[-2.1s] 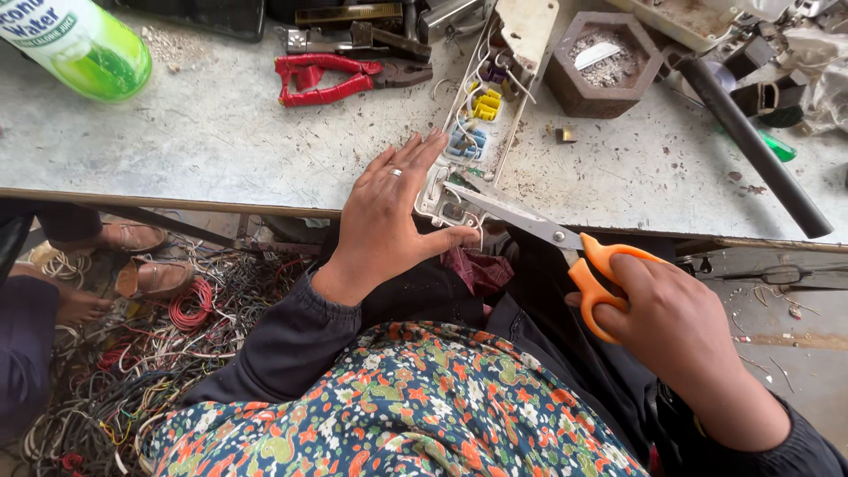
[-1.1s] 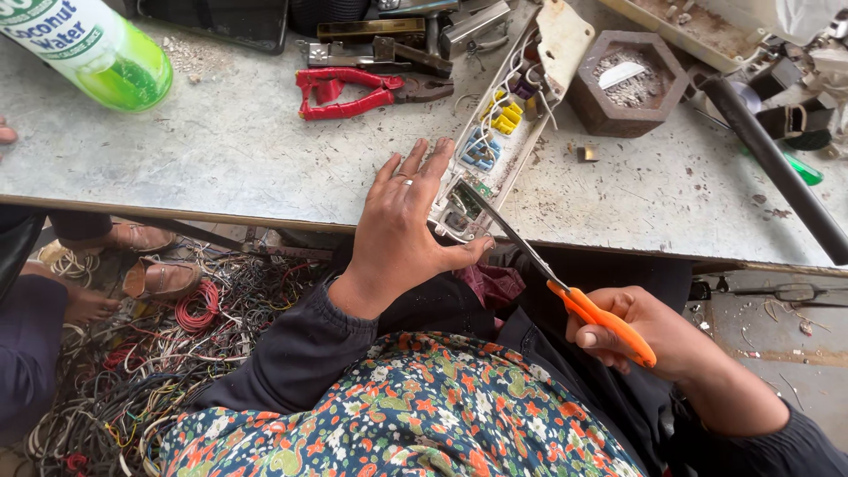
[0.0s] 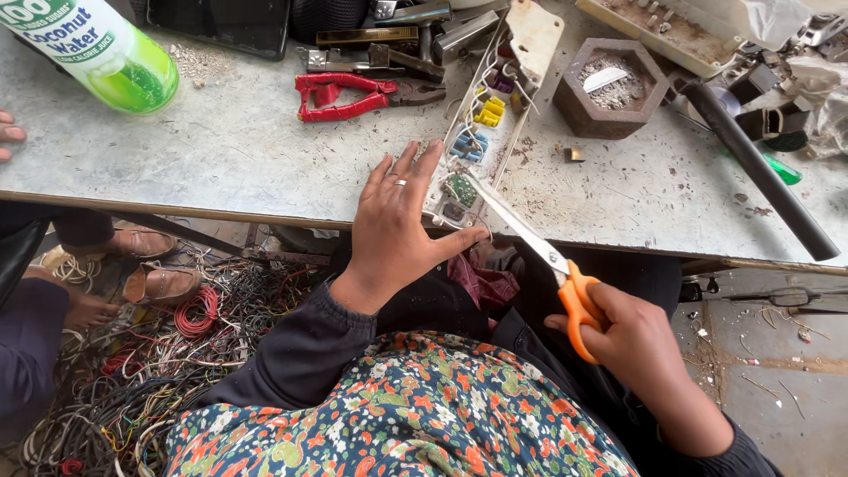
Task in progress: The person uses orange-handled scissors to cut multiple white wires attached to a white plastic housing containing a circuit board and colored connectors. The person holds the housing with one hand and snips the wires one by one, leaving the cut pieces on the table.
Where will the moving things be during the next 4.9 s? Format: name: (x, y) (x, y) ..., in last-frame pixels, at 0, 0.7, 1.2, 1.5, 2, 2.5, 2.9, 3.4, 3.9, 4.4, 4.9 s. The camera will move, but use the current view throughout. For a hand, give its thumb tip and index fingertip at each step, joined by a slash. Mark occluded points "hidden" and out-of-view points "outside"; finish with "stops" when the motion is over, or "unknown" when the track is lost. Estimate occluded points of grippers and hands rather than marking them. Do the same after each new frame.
orange-handled scissors: (554, 258) (557, 258) (553, 252) (540, 245) (526, 237) (517, 255) (513, 261) (534, 256) (539, 243) (534, 237) (525, 235)
white wires with metal contacts: (470, 113) (470, 113) (470, 128) (467, 126) (466, 123) (469, 108) (469, 108) (469, 108) (453, 124) stops
left hand: (485, 235)/(439, 144) (444, 171)/(441, 136) (451, 159)/(448, 144) (453, 158)/(448, 147) (458, 169)/(452, 149) (479, 232)/(429, 105) (477, 232)/(434, 115) (476, 223)/(439, 123) (444, 169)/(437, 150) (444, 168)/(439, 164) (443, 170)/(438, 163)
right hand: (564, 318)/(587, 311) (577, 318)/(603, 305) (585, 319)/(599, 284) (568, 311)/(583, 275) (552, 304)/(565, 285) (555, 298)/(541, 312) (551, 304)/(528, 314) (556, 321)/(540, 310) (568, 309)/(585, 283) (561, 302)/(583, 283) (552, 300)/(575, 289)

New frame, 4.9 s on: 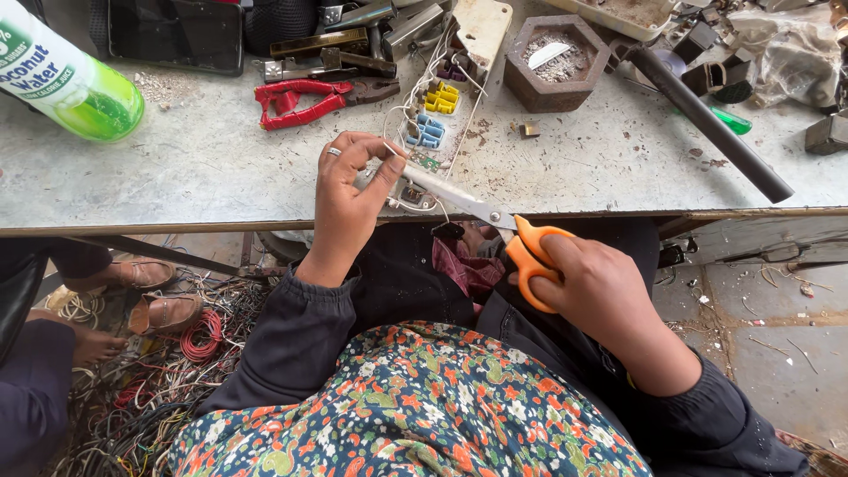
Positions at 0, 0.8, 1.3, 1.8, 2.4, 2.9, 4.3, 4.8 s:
orange-handled scissors: (497, 217) (537, 203) (533, 206) (538, 207) (521, 228) (507, 228) stops
white wires with metal contacts: (401, 117) (413, 111) (394, 99) (441, 101) stops
left hand: (404, 164)/(399, 158) (428, 150)/(406, 101) (367, 118)/(371, 85) (393, 192)/(403, 175) (405, 171)/(402, 165) (429, 184)/(422, 167) (422, 193)/(410, 160) (412, 176)/(407, 167)
right hand: (531, 278)/(552, 264) (569, 263)/(590, 250) (567, 264)/(592, 255) (576, 266)/(597, 259) (565, 282)/(583, 261) (545, 289)/(562, 265) (539, 287)/(560, 262) (550, 284)/(565, 257)

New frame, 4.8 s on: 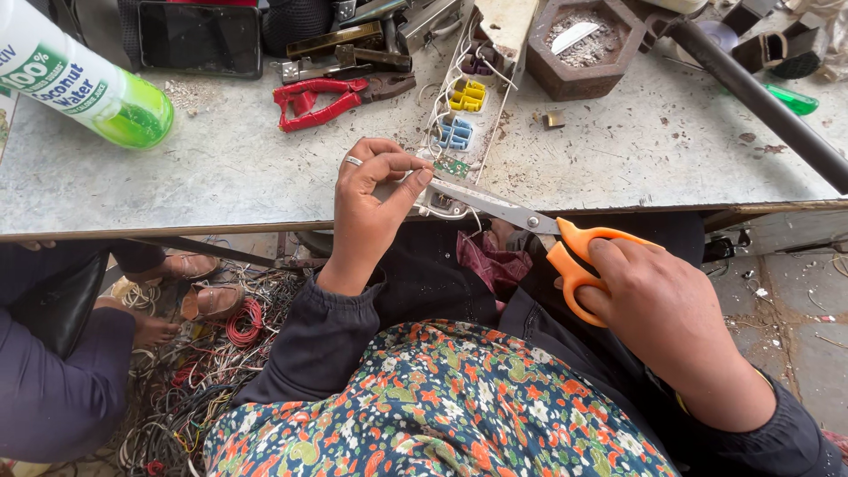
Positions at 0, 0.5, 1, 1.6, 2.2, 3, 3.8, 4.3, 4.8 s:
orange-handled scissors: (534, 223) (527, 228) (557, 201) (666, 167) (594, 210) (584, 205) (584, 204) (585, 202) (574, 206)
white wires with metal contacts: (440, 106) (440, 106) (440, 106) (440, 106) (434, 118) (426, 111) (425, 116) (428, 114) (428, 104)
left hand: (428, 174)/(424, 165) (425, 174)/(421, 167) (395, 162)/(397, 152) (492, 145)/(495, 129) (436, 136)/(424, 123) (409, 127)/(415, 114) (402, 128)/(403, 101) (432, 146)/(414, 125) (412, 135)/(405, 111)
right hand: (577, 286)/(595, 257) (562, 288)/(579, 272) (586, 270)/(611, 229) (663, 252)/(722, 220) (642, 284)/(666, 242) (621, 276)/(652, 240) (625, 273)/(652, 241) (622, 271)/(651, 233) (619, 278)/(641, 232)

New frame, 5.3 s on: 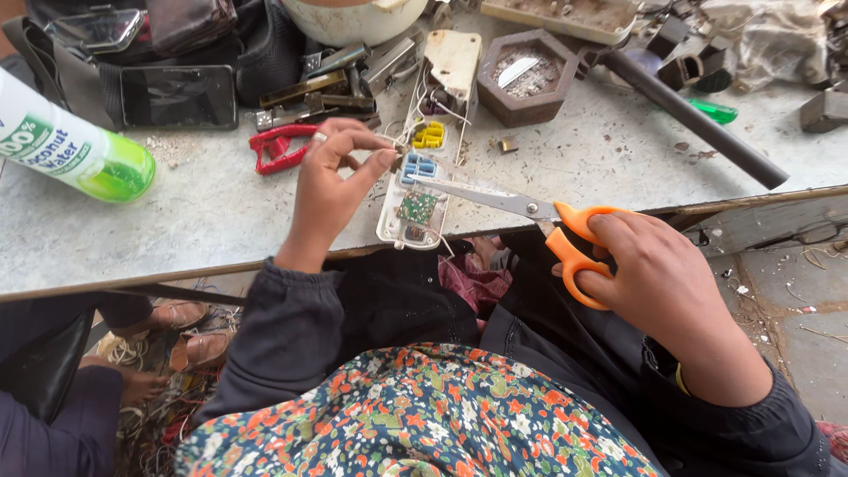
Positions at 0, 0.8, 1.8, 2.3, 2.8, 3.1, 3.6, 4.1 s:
orange-handled scissors: (533, 208) (548, 112) (526, 105) (518, 105) (528, 94) stops
white wires with metal contacts: (400, 146) (461, 142) (475, 144) (467, 142) (461, 127) (468, 132) stops
left hand: (386, 151)/(387, 146) (467, 124)/(468, 121) (474, 172)/(493, 113) (469, 162)/(469, 139) (465, 121)/(459, 95) (463, 132)/(474, 112) (466, 145)/(474, 119) (462, 146)/(464, 130)
right hand: (571, 270)/(593, 230) (498, 191)/(529, 152) (497, 165)/(512, 138) (483, 160)/(499, 142) (490, 158)/(506, 139) stops

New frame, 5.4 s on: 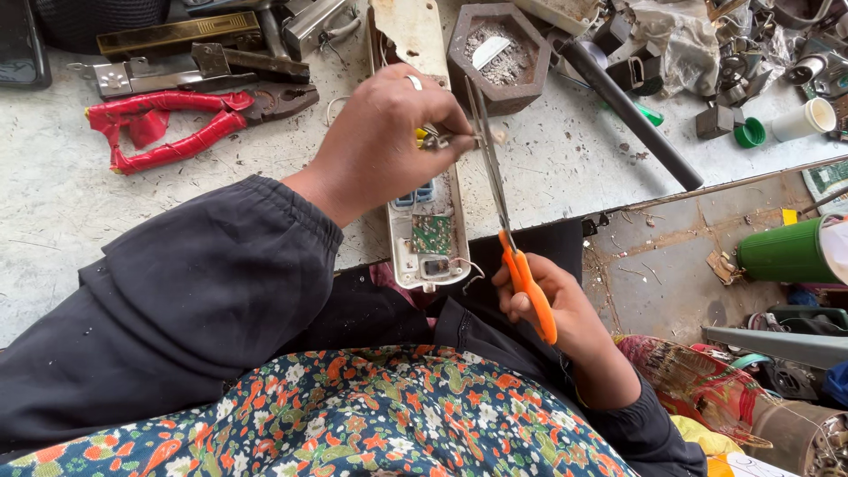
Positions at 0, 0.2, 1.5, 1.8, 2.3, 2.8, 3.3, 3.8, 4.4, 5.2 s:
orange-handled scissors: (506, 225) (504, 221) (500, 209) (495, 207) (505, 219) (505, 220) (515, 219) (497, 219) (500, 217) (512, 216)
white wires with metal contacts: (440, 140) (449, 150) (464, 173) (466, 170) (451, 134) (428, 166) (430, 132) (425, 95) (446, 117) (433, 134)
left hand: (471, 143)/(459, 137) (478, 153)/(459, 147) (484, 171)/(475, 166) (490, 171)/(476, 165) (466, 128)/(467, 107) (436, 144)/(430, 134) (445, 162)/(453, 121) (417, 91)/(429, 51) (449, 122)/(436, 89) (440, 90)/(445, 97)
right hand: (513, 301)/(498, 279) (522, 293)/(494, 276) (546, 277)/(473, 262) (533, 267)/(487, 272) (534, 290)/(486, 271) (519, 292)/(492, 276) (503, 292)/(504, 267) (483, 293)/(510, 265) (486, 282)/(506, 265) (495, 275)/(511, 257)

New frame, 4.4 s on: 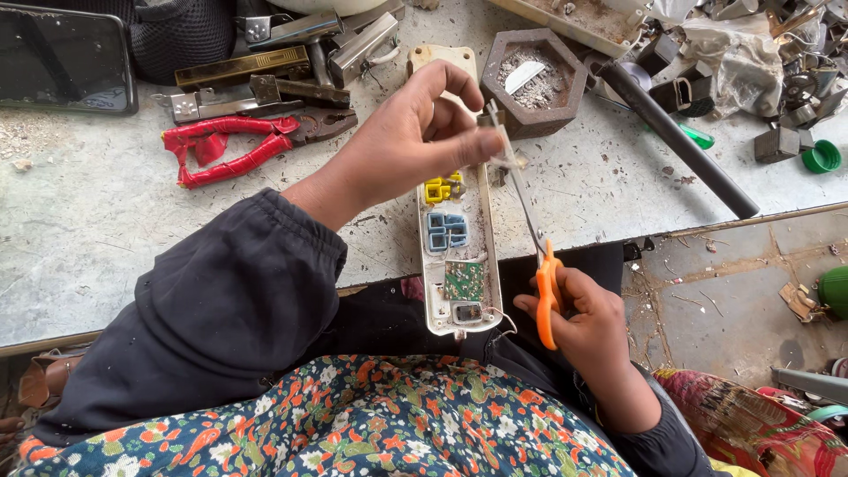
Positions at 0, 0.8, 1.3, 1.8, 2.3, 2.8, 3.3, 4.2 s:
white wires with metal contacts: (484, 143) (472, 158) (481, 162) (475, 173) (497, 181) (499, 179) (501, 188) (509, 177)
left hand: (486, 148)/(476, 117) (479, 118)/(485, 124) (478, 134)/(480, 131) (483, 145)/(483, 138) (501, 184)/(500, 173) (504, 179)/(503, 167) (504, 186)/(503, 180) (502, 190)/(495, 180)
right hand: (522, 302)/(543, 287) (531, 297)/(549, 279) (534, 299)/(556, 278) (527, 327)/(524, 299) (543, 319)/(514, 291) (545, 309)/(517, 293) (567, 319)/(510, 296) (559, 321)/(515, 305)

